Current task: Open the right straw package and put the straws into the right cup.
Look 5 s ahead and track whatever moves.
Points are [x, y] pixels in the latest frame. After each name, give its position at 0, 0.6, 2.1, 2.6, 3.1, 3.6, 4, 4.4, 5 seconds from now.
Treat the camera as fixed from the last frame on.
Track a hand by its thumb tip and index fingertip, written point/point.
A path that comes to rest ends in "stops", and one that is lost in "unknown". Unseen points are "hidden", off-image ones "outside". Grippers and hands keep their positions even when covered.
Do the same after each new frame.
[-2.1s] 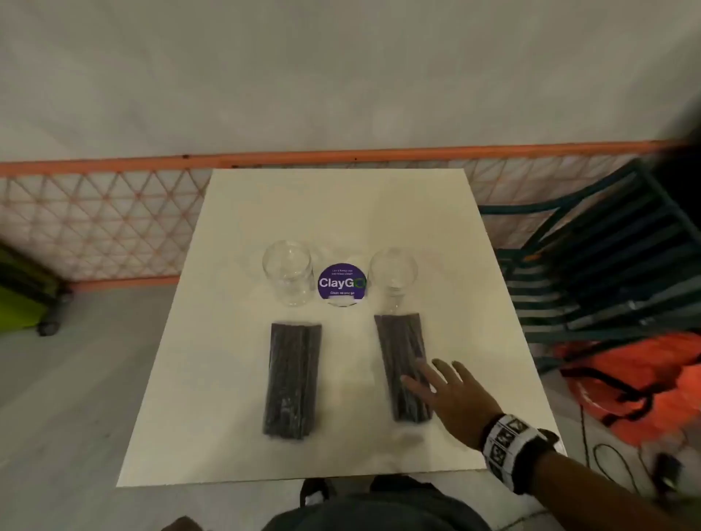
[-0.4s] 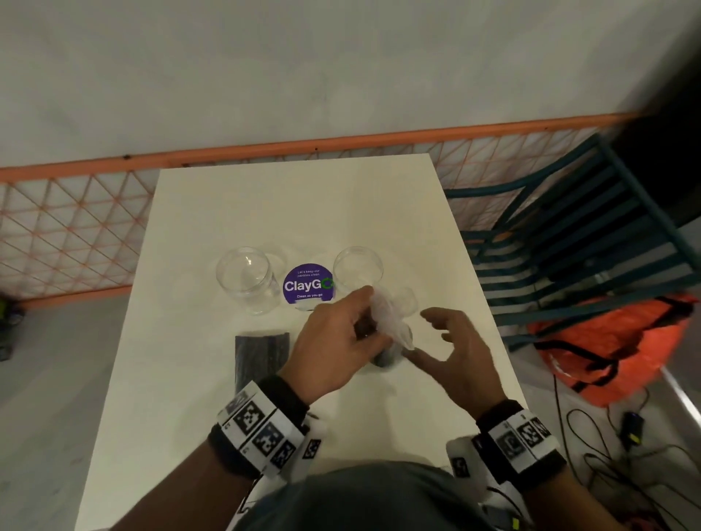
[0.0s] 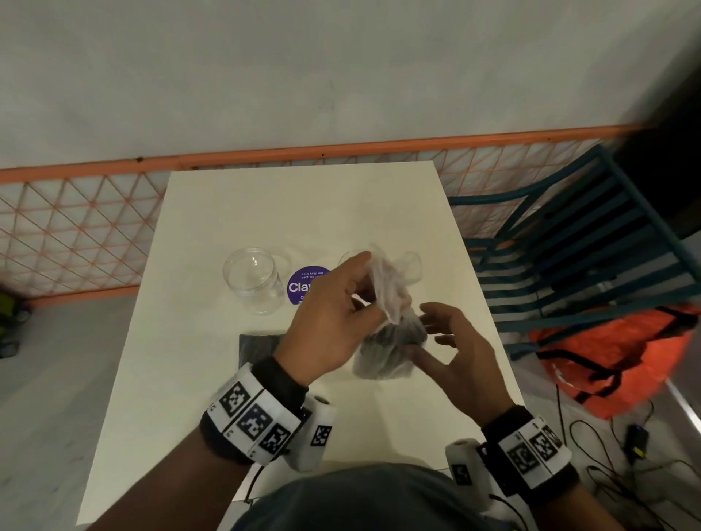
bundle of thin black straws: [389, 345] [388, 332] [381, 353] [383, 351] [379, 346] [392, 351] [384, 356] [380, 347] [353, 335]
clear plastic bag for thin straws: [389, 317] [391, 305] [369, 343] [369, 345] [375, 345] [377, 359] [371, 369] [375, 368] [357, 354]
left hand: [401, 299]/[394, 289] [394, 286]/[401, 271] [380, 373]/[364, 353] [381, 363]/[374, 349] [376, 369]/[366, 342] [385, 371]/[375, 346] [385, 375]/[371, 325] [394, 381]/[383, 346] [368, 335]/[366, 327]
right hand: [408, 351]/[421, 310] [411, 339]/[401, 292] [381, 361]/[382, 340] [379, 369]/[383, 329] [375, 378]/[384, 324] [379, 372]/[385, 325] [375, 379]/[378, 358] [377, 378]/[386, 378] [371, 361]/[381, 341]

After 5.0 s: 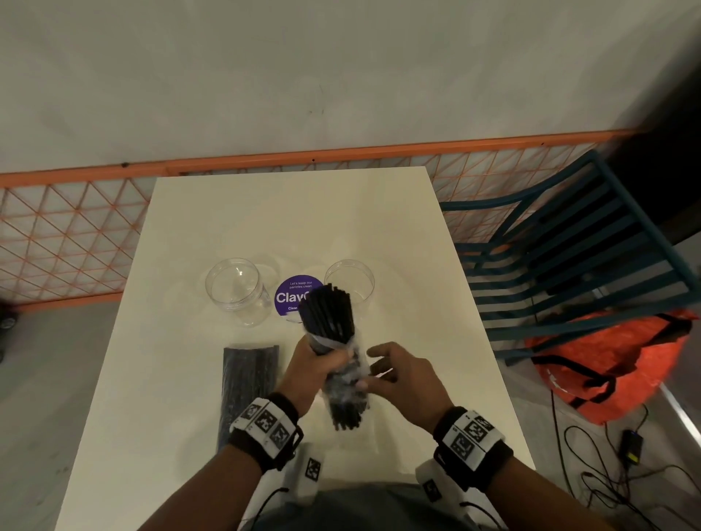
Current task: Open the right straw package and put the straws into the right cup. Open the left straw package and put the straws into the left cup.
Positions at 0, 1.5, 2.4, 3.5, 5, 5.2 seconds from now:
bundle of thin black straws: [337, 354] [397, 201] [364, 274] stops
clear plastic bag for thin straws: [343, 372] [419, 149] [389, 225] [477, 178] hidden hidden
bundle of thick black straws: [249, 389] [249, 389] [249, 389] [249, 389] [249, 389] [198, 419]
clear plastic bag for thick straws: [249, 389] [249, 389] [249, 389] [249, 389] [249, 389] [198, 419]
left hand: [353, 353]/[352, 344] [337, 257]/[347, 227] [331, 281]/[344, 262] [376, 295]/[349, 225] [249, 423]/[210, 401] [260, 441]/[212, 419]
right hand: [357, 380]/[367, 357] [360, 210]/[372, 196] [338, 282]/[355, 261] [511, 179]/[501, 177] [362, 374]/[365, 362] [342, 377]/[340, 372]

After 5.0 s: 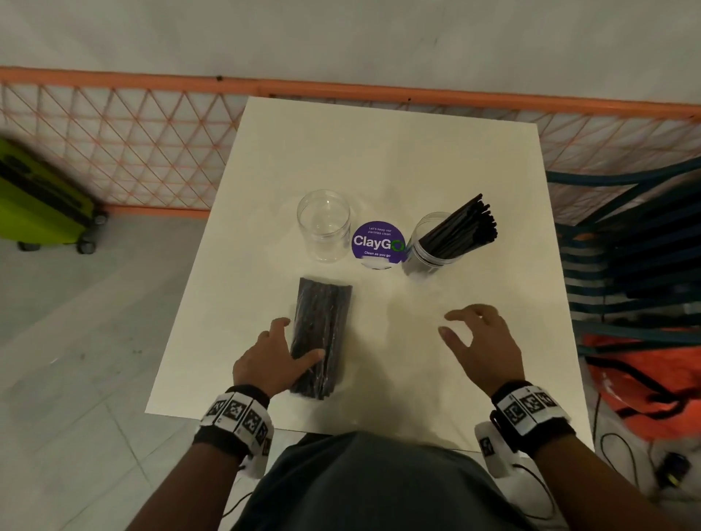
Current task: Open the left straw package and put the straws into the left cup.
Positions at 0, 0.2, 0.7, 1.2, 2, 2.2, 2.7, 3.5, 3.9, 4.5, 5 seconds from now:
bundle of thick black straws: [321, 337] [317, 336] [320, 316] [333, 320] [313, 305] [327, 312] [344, 309] [342, 316] [339, 320] [348, 313] [341, 318]
clear plastic bag for thick straws: [321, 337] [317, 336] [320, 322] [320, 329] [308, 298] [323, 307] [322, 287] [337, 307] [328, 310] [346, 317] [344, 328]
left hand: [324, 351]/[287, 323] [331, 369]/[285, 339] [321, 312]/[322, 321] [316, 301]/[307, 296] [338, 282]/[333, 264] [345, 274]/[335, 257] [306, 200]/[292, 197] [331, 341]/[323, 318] [355, 351]/[334, 314] [343, 337]/[333, 286] [351, 347]/[338, 292]
right hand: [441, 331]/[445, 320] [424, 329]/[423, 325] [332, 358]/[325, 307] [340, 334]/[351, 302] [389, 300]/[383, 269] [369, 324]/[364, 274] [335, 318]/[349, 296] [332, 339]/[345, 304] [341, 343]/[346, 313] [348, 327]/[350, 302] [352, 334]/[349, 314]

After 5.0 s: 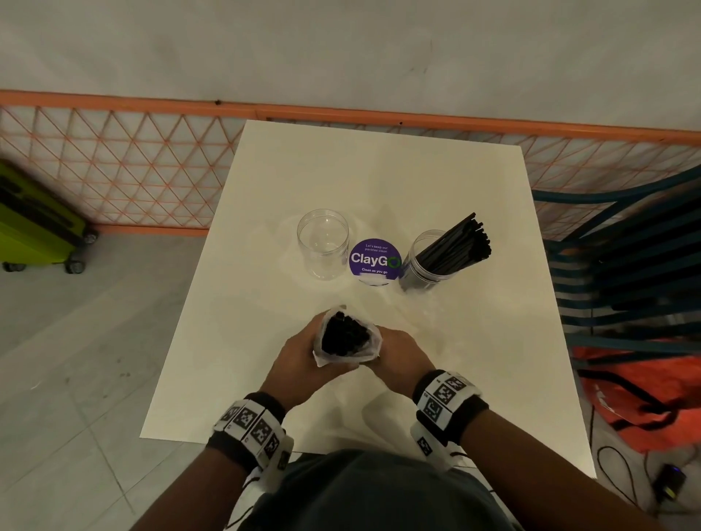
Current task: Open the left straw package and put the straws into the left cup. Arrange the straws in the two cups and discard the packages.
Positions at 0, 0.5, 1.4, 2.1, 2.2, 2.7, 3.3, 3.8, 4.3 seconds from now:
bundle of thick black straws: [345, 335] [345, 342] [328, 339] [358, 163] [358, 149] [340, 191] [330, 219] stops
clear plastic bag for thick straws: [348, 345] [344, 358] [330, 366] [366, 147] [365, 134] [346, 173] [376, 157] [421, 142] [372, 336]
left hand: [354, 364]/[340, 308] [361, 372]/[347, 331] [324, 290]/[331, 291] [293, 204]/[316, 181] [293, 192]/[315, 158] [299, 207]/[314, 200] [305, 202]/[302, 179] [301, 240]/[304, 223] [339, 335]/[338, 336]
right hand: [354, 351]/[350, 330] [351, 361]/[355, 343] [322, 319]/[298, 303] [320, 196]/[338, 180] [321, 174]/[343, 159] [312, 205]/[332, 194] [387, 156]/[376, 153] [428, 141]/[444, 132] [362, 332]/[378, 319]

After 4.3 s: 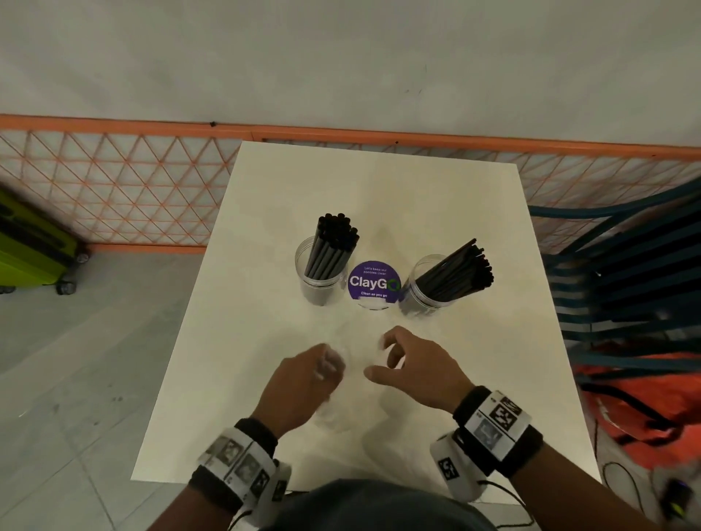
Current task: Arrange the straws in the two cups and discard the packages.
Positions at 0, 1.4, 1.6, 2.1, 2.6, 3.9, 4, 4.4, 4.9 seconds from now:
bundle of thin black straws: [450, 278] [450, 278] [450, 278] [450, 278] [450, 278] [469, 258] [463, 256] [457, 257] [461, 265]
bundle of thick black straws: [330, 250] [330, 239] [332, 234] [340, 233] [339, 243] stops
left hand: [340, 370]/[339, 370] [345, 263]/[334, 236] [348, 264]/[335, 232] [354, 252]/[333, 222] [370, 254]/[313, 197] [471, 273]/[458, 253] [467, 274]/[456, 253] [467, 276]/[454, 254] [468, 282]/[459, 258]
right hand: [365, 368]/[381, 353] [311, 239]/[337, 197] [313, 233]/[337, 196] [332, 227]/[347, 196] [394, 192]/[406, 166] [462, 242]/[487, 202] [451, 248]/[466, 214] [444, 249]/[452, 233] [450, 260]/[470, 225]

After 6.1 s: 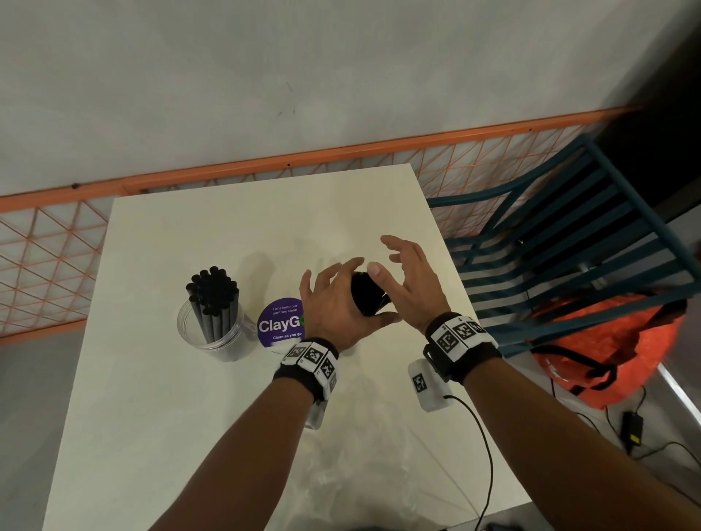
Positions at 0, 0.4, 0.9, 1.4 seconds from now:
clear plastic bag for thin straws: [361, 476] [361, 476] [361, 476] [360, 455]
clear plastic bag for thick straws: [350, 449] [350, 449] [350, 449] [358, 415]
left hand: [400, 313]/[361, 262] [399, 316]/[348, 247] outside/[315, 418] [353, 412]/[361, 429]
right hand: [373, 263]/[383, 237] [372, 264]/[380, 243] [363, 500]/[360, 400] [334, 476]/[355, 408]

